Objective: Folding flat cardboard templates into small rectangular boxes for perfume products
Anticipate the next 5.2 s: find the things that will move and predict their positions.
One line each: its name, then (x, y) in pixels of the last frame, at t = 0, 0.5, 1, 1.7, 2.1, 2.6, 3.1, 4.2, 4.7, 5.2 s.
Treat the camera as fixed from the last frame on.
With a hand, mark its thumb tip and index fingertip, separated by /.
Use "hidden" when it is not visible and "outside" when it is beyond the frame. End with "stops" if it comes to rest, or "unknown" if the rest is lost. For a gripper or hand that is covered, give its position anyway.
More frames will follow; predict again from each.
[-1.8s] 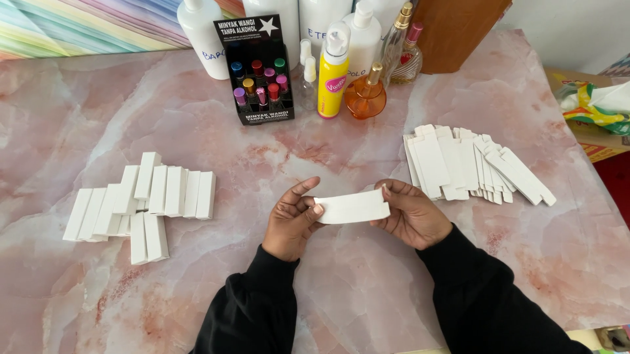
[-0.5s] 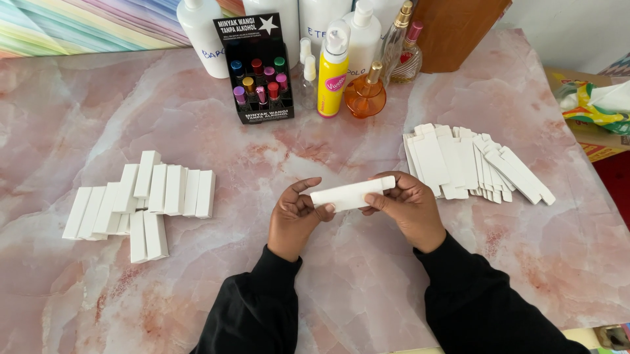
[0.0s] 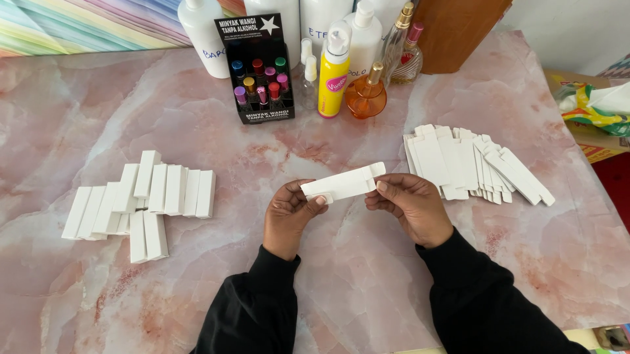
white cardboard box template: (343, 184) (347, 194) (344, 188) (355, 185) (341, 200) (361, 186) (362, 189) (347, 194) (347, 194) (352, 204)
left hand: (326, 197)/(315, 180) (329, 202)/(319, 185) (330, 202)/(319, 187) (336, 204)/(312, 177) (334, 204)/(308, 174) (331, 207)/(309, 181) (320, 199)/(319, 180) (315, 192)/(316, 192) (322, 195)/(321, 195) (326, 197)/(325, 195)
right hand: (380, 186)/(374, 181) (375, 194)/(368, 199) (362, 202)/(370, 188) (373, 196)/(379, 196) (357, 212)/(360, 209) (384, 185)/(385, 186) (385, 182)/(387, 182) (381, 187)/(385, 181) (381, 190)/(383, 183) (387, 190)/(383, 188)

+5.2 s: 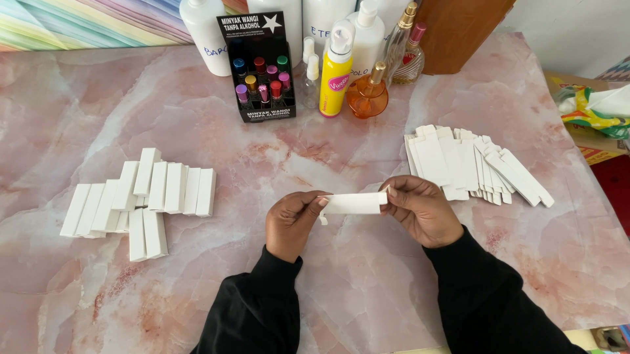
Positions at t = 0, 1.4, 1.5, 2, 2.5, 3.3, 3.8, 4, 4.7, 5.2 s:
white cardboard box template: (353, 204) (354, 198) (357, 198) (359, 200) (372, 187) (360, 193) (344, 200) (331, 194) (342, 207) (333, 203)
left hand: (327, 197)/(326, 195) (334, 203)/(334, 197) (335, 202)/(335, 196) (335, 203)/(336, 197) (336, 203)/(330, 192) (326, 197)/(316, 173) (322, 197)/(312, 170) (316, 195)/(306, 172) (334, 207)/(327, 193) (345, 217)/(320, 168)
right hand: (388, 190)/(384, 188) (379, 188)/(385, 173) (379, 191)/(388, 171) (378, 190)/(391, 173) (394, 180)/(408, 174) (382, 188)/(394, 174) (365, 210)/(359, 214) (369, 203)/(367, 182) (362, 202)/(363, 194) (352, 211)/(355, 209)

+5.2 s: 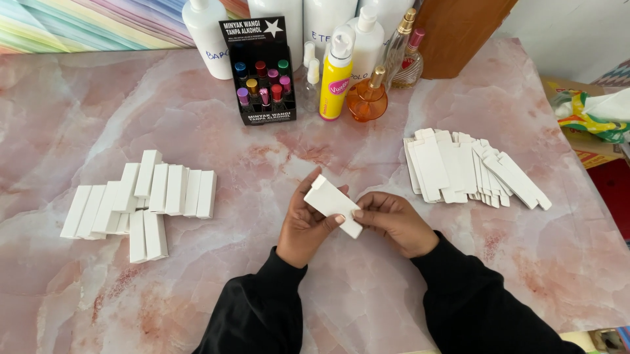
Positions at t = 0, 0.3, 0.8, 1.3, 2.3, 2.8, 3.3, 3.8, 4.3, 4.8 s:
white cardboard box template: (333, 205) (331, 209) (330, 211) (335, 205) (337, 207) (349, 202) (347, 206) (345, 214) (351, 210) (343, 209)
left hand: (345, 219)/(321, 170) (350, 231)/(319, 172) (355, 228)/(328, 182) (331, 206)/(320, 181) (343, 206)/(330, 203) (361, 219)/(350, 198) (339, 209)/(336, 196) (340, 211)/(335, 195) (361, 230)/(336, 183) (333, 208)/(310, 177)
right hand: (352, 213)/(355, 211) (349, 230)/(345, 201) (343, 230)/(345, 213) (355, 209)/(351, 209) (346, 214)/(350, 195) (348, 221)/(354, 190) (357, 208)/(351, 191) (346, 225)/(346, 194) (350, 221)/(363, 216) (354, 214)/(354, 214)

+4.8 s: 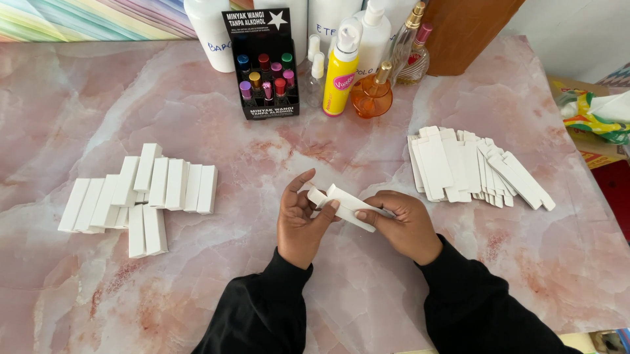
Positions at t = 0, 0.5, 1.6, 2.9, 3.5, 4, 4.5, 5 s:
white cardboard box template: (346, 206) (345, 206) (348, 207) (343, 202) (337, 191) (339, 191) (340, 185) (333, 200)
left hand: (336, 206)/(313, 173) (340, 209)/(319, 178) (330, 205)/(317, 198) (352, 209)/(346, 192) (334, 194)/(329, 191) (328, 195)/(323, 188) (328, 195)/(320, 183) (345, 212)/(330, 198)
right hand: (358, 212)/(357, 212) (355, 209)/(353, 200) (369, 208)/(365, 196) (350, 219)/(354, 215) (357, 204)/(356, 214) (363, 197)/(361, 203) (362, 205)/(367, 198) (348, 219)/(353, 189)

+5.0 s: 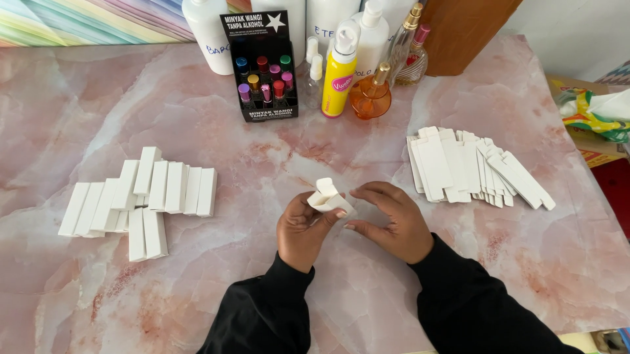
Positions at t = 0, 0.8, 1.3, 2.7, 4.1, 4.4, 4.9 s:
white cardboard box template: (332, 202) (343, 201) (341, 197) (357, 223) (351, 215) (351, 214) (347, 211)
left hand: (344, 214)/(329, 199) (348, 216)/(342, 198) (343, 209)/(335, 192) (354, 228)/(341, 190) (353, 231)/(350, 210) (352, 228)/(351, 210) (350, 219)/(347, 204)
right hand: (347, 220)/(351, 190) (350, 221)/(346, 194) (343, 230)/(346, 183) (359, 217)/(362, 202) (368, 205)/(355, 200) (369, 204)/(356, 197) (377, 192)/(365, 197)

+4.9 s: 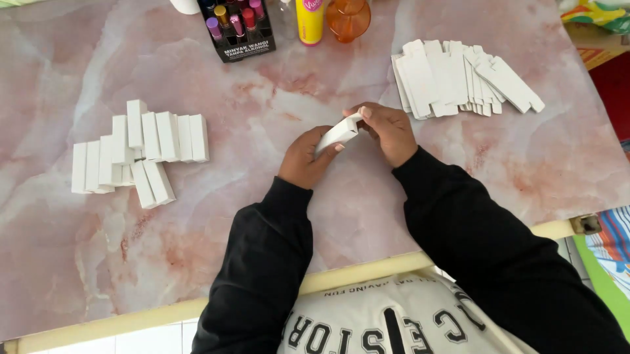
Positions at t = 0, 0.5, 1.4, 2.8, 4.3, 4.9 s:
white cardboard box template: (338, 134) (334, 131) (333, 129) (335, 139) (328, 132) (353, 127)
left hand: (342, 142)/(338, 128) (340, 137)/(338, 127) (340, 134)/(336, 124) (344, 140)/(339, 137) (338, 137)/(335, 136) (361, 157)/(340, 101)
right hand: (364, 110)/(353, 117) (356, 111)/(353, 106) (354, 121)/(351, 108) (356, 131)/(350, 123) (338, 134)/(338, 111) (358, 97)/(357, 109)

